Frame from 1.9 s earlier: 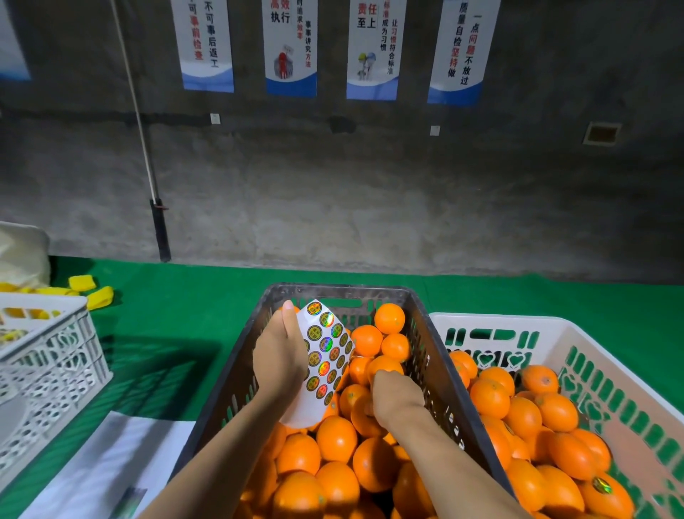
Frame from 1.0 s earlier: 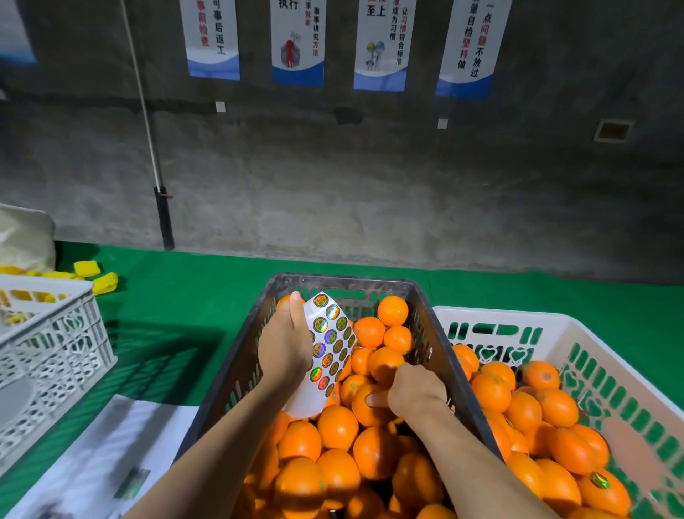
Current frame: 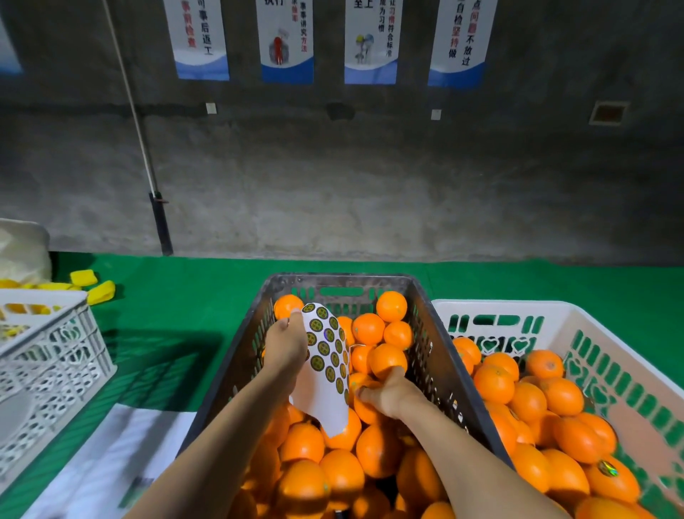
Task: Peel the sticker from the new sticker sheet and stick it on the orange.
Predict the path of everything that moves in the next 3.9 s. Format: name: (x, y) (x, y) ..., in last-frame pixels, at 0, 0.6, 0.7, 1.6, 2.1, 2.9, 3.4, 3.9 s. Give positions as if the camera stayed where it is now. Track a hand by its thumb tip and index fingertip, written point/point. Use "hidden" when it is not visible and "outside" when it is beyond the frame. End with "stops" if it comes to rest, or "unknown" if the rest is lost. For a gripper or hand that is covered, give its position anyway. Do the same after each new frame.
white sheet of round holographic stickers: (322, 364) (326, 358) (331, 361) (329, 367) (332, 385) (317, 346) stops
orange: (370, 402) (445, 305) (456, 318) (479, 386) stops
left hand: (297, 312)/(305, 330) (289, 304)/(316, 333) (295, 306)/(320, 338) (335, 310)/(330, 343) (333, 325)/(344, 328) (299, 311)/(306, 319) stops
right hand: (357, 389)/(398, 368) (466, 309)/(426, 310) (477, 322)/(426, 313) (344, 323)/(347, 314) (345, 323)/(337, 334) (363, 408)/(363, 407) (371, 433)/(366, 426) (363, 430)/(371, 419)

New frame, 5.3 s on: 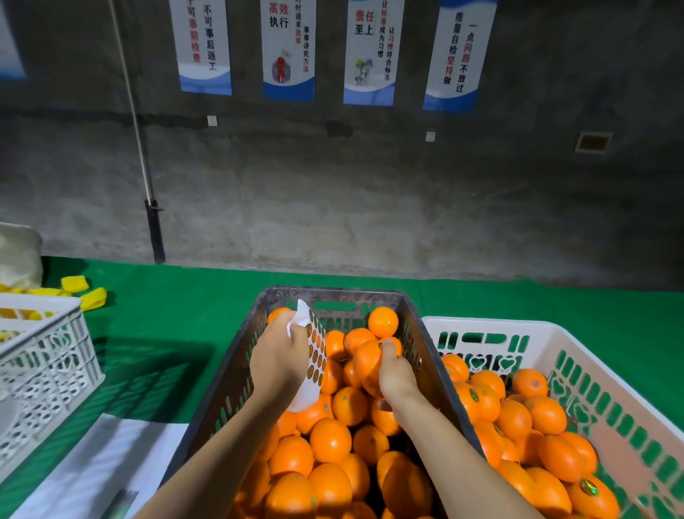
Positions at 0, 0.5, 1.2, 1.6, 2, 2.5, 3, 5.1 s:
white sheet of round holographic stickers: (311, 356) (328, 361) (315, 375) (340, 369) (348, 372) (348, 374) (346, 379) (341, 375)
orange: (370, 364) (433, 330) (517, 379) stops
left hand: (291, 320)/(297, 329) (295, 334)/(308, 334) (312, 338)/(325, 342) (311, 331)/(312, 320) (343, 351)/(339, 332) (344, 352)/(340, 347) (341, 360)/(343, 345) unknown
right hand: (390, 339)/(376, 371) (461, 323)/(401, 323) (337, 356)/(341, 319) (356, 344)/(369, 359) (359, 342)/(371, 354) (358, 336)/(355, 353) (357, 342)/(344, 353) (355, 341)/(364, 368)

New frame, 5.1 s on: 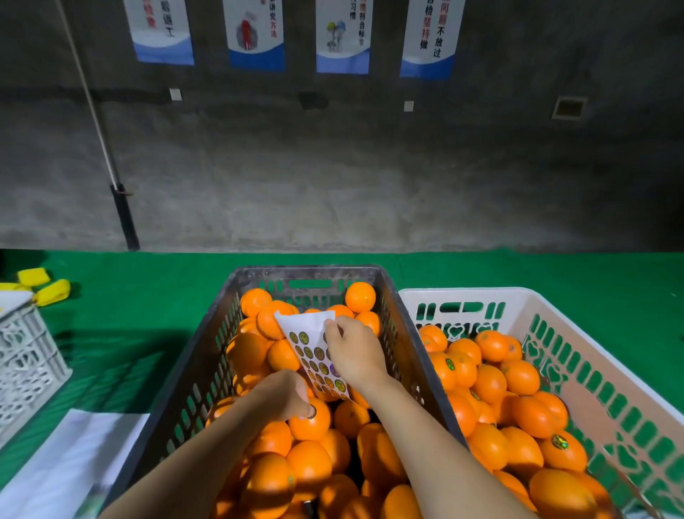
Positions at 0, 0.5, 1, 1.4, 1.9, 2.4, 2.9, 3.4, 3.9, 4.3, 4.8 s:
white sheet of round holographic stickers: (314, 353) (313, 356) (321, 348) (339, 351) (309, 380) (306, 401) (313, 382) (310, 361) (296, 358) (301, 344) (309, 355)
orange: (310, 421) (310, 418) (309, 415) (281, 315) (293, 305) (307, 322) (374, 305) (421, 311) (580, 424) stops
round holographic sticker: hidden hidden (307, 406) (286, 311) (302, 305) hidden hidden hidden (549, 351) hidden hidden
right hand: (328, 318)/(338, 345) (328, 321)/(335, 347) (344, 312)/(344, 331) (362, 321)/(353, 305) (330, 333)/(319, 340) (301, 308)/(308, 310) (397, 292)/(350, 312) (438, 315)/(383, 302) (324, 312)/(314, 330) (336, 319)/(322, 313) (316, 323)/(314, 334)

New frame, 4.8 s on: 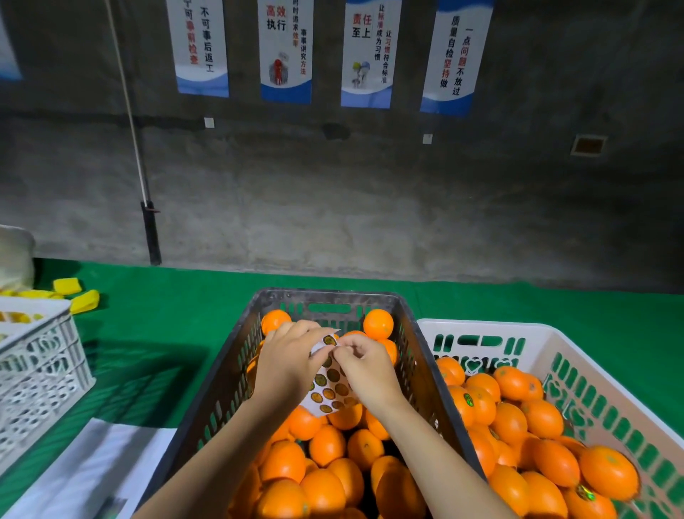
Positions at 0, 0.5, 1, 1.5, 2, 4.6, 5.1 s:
white sheet of round holographic stickers: (329, 380) (331, 377) (329, 381) (324, 398) (320, 389) (331, 365) (327, 365)
orange: (283, 462) (283, 462) (283, 462) (283, 462) (283, 462) (283, 462) (297, 437)
left hand: (327, 350)/(329, 332) (331, 348)/(329, 339) (329, 348)/(324, 348) (325, 347)/(324, 349) (321, 336)/(321, 338) unknown
right hand: (338, 348)/(335, 359) (343, 339)/(339, 355) (345, 350)/(331, 367) (337, 356)/(331, 358) (335, 348)/(327, 349) (365, 335)/(356, 357) (361, 333)/(353, 353)

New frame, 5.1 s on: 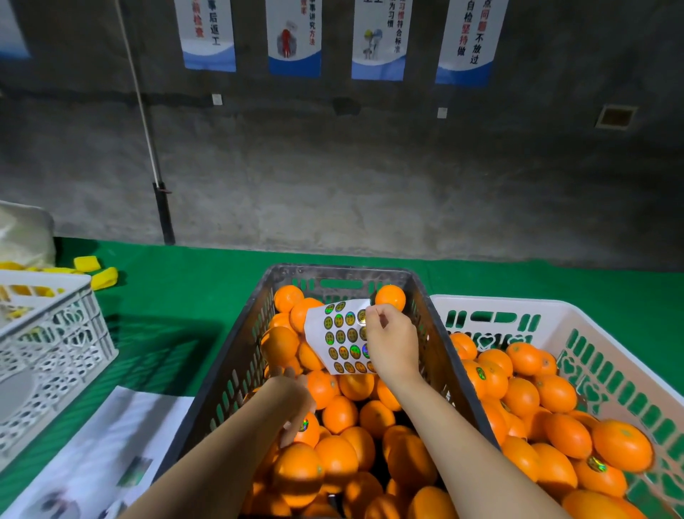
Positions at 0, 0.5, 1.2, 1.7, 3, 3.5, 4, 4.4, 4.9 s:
white sheet of round holographic stickers: (340, 337) (375, 326) (336, 366) (339, 388) (339, 369) (352, 345) (334, 345) (336, 362) (332, 374)
orange: (313, 396) (337, 344) (351, 290) (367, 320) (538, 351) stops
round holographic sticker: hidden (334, 345) (330, 304) hidden hidden hidden hidden hidden hidden
right hand: (374, 306)/(365, 325) (416, 311)/(407, 320) (361, 319)/(348, 318) (340, 308)/(354, 307) (416, 306)/(389, 311) (377, 332)/(373, 332) (356, 327)/(353, 306) (350, 328)/(342, 324) (343, 336)/(336, 328)

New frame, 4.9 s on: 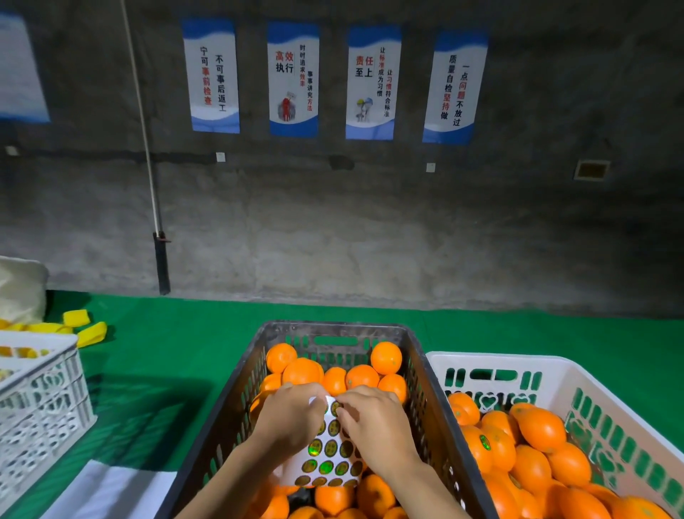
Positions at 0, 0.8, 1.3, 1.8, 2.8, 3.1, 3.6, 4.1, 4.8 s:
white sheet of round holographic stickers: (325, 447) (315, 424) (316, 411) (317, 419) (311, 388) (313, 386) (333, 399) (332, 395) (330, 444)
orange: outside outside outside outside (355, 436) (381, 377) (445, 378) (502, 414) (502, 414)
round holographic sticker: (338, 409) (342, 391) outside hidden hidden hidden hidden hidden hidden
left hand: (318, 391)/(323, 399) (294, 378)/(296, 390) (288, 375)/(289, 389) (288, 379)/(290, 392) (277, 359)/(281, 379) (276, 362)/(282, 383) (308, 367)/(312, 373) (319, 387)/(318, 363) (328, 385)/(339, 392)
right hand: (337, 403)/(329, 393) (344, 393)/(342, 401) outside outside/(325, 513) (347, 408)/(359, 435) (403, 354)/(373, 380) (464, 384)/(411, 362) (358, 377)/(352, 359) (347, 388)/(340, 393)

